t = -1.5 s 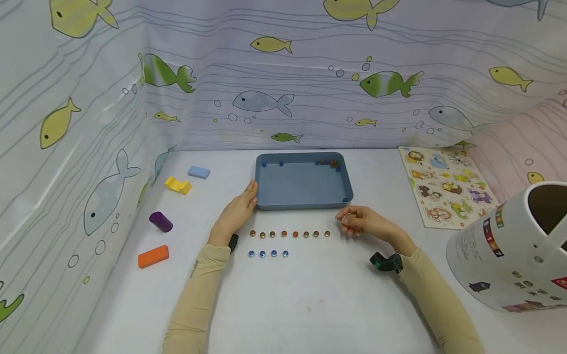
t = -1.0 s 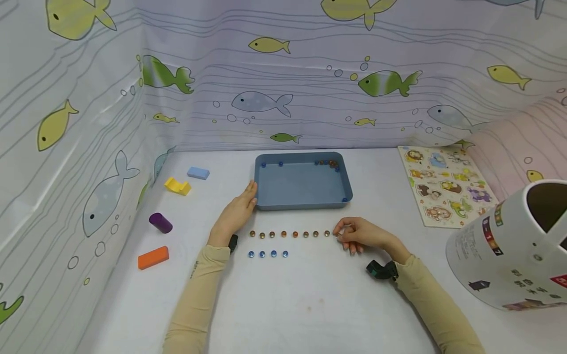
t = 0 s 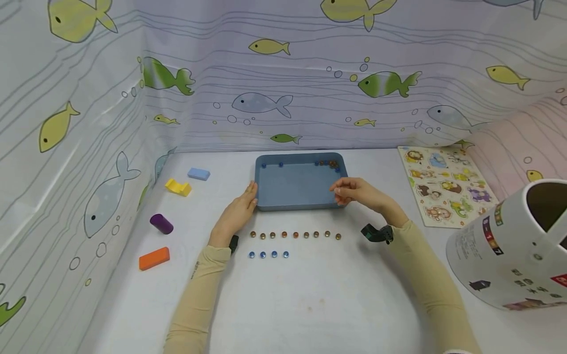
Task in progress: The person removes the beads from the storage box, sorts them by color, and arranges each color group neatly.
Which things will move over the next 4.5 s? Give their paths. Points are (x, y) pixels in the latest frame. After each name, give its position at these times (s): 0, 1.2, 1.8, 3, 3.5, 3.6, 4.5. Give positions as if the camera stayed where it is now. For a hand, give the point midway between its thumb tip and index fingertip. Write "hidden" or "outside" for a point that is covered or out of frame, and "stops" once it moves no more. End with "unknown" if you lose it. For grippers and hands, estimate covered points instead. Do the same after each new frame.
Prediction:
amber glass bead: hidden hidden hidden (312, 163) (329, 170) (332, 174) (353, 201)
right hand: (329, 192) (316, 166) (302, 159) (306, 159) (324, 170) (327, 173) (349, 199)

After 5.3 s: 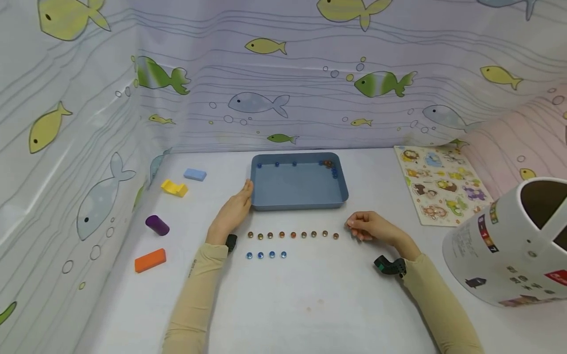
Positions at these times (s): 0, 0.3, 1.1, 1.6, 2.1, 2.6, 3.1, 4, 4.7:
right hand: (343, 226) (341, 238) (346, 202) (311, 170) (312, 165) (317, 155) (316, 153) (279, 164) (291, 156)

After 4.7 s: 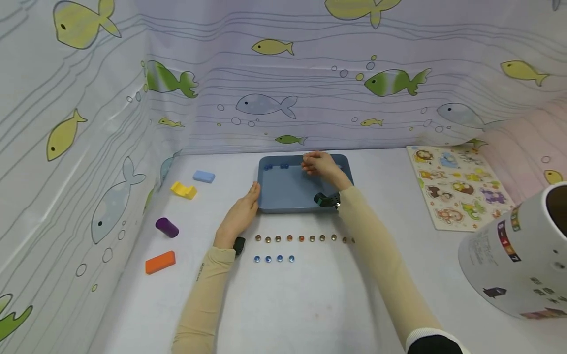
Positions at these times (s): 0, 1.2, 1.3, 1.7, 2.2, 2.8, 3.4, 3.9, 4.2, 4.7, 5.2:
amber glass bead: (303, 165) (362, 201) (363, 208) (366, 236) stops
right hand: (299, 158) (356, 200) (356, 209) (359, 237) (358, 242) (357, 210) (324, 171) (317, 158) (305, 158) (298, 163) (302, 173)

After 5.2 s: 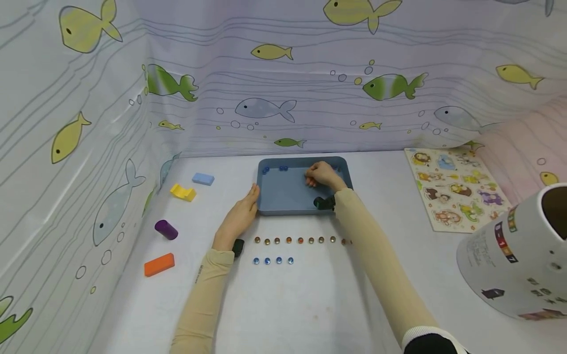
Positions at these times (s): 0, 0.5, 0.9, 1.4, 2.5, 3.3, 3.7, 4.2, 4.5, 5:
amber glass bead: (307, 177) (328, 167) (351, 173) (372, 206) (375, 242) stops
right hand: (301, 175) (322, 164) (346, 170) (367, 206) (369, 246) (360, 201) (307, 200) (307, 205) (316, 194) (323, 164)

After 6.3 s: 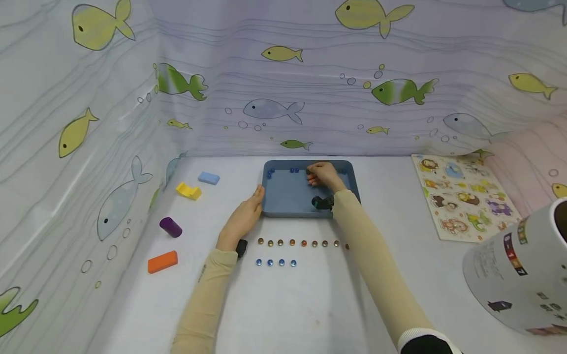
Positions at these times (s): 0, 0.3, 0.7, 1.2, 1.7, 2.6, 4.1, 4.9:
amber glass bead: hidden hidden hidden (292, 171) (293, 178) (318, 175) (392, 245) (392, 246)
right hand: (303, 170) (298, 174) (297, 180) (285, 170) (286, 176) (312, 176) (386, 247) (385, 248)

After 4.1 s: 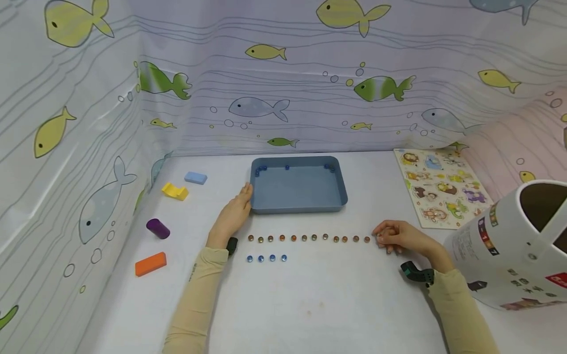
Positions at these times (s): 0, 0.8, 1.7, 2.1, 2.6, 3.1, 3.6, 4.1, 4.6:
small glass bead: hidden hidden hidden hidden hidden hidden (292, 168) (295, 175) (312, 172)
right hand: (372, 238) (371, 239) (329, 174) (308, 168) (313, 157) (290, 160) (287, 169) (289, 176) (308, 173)

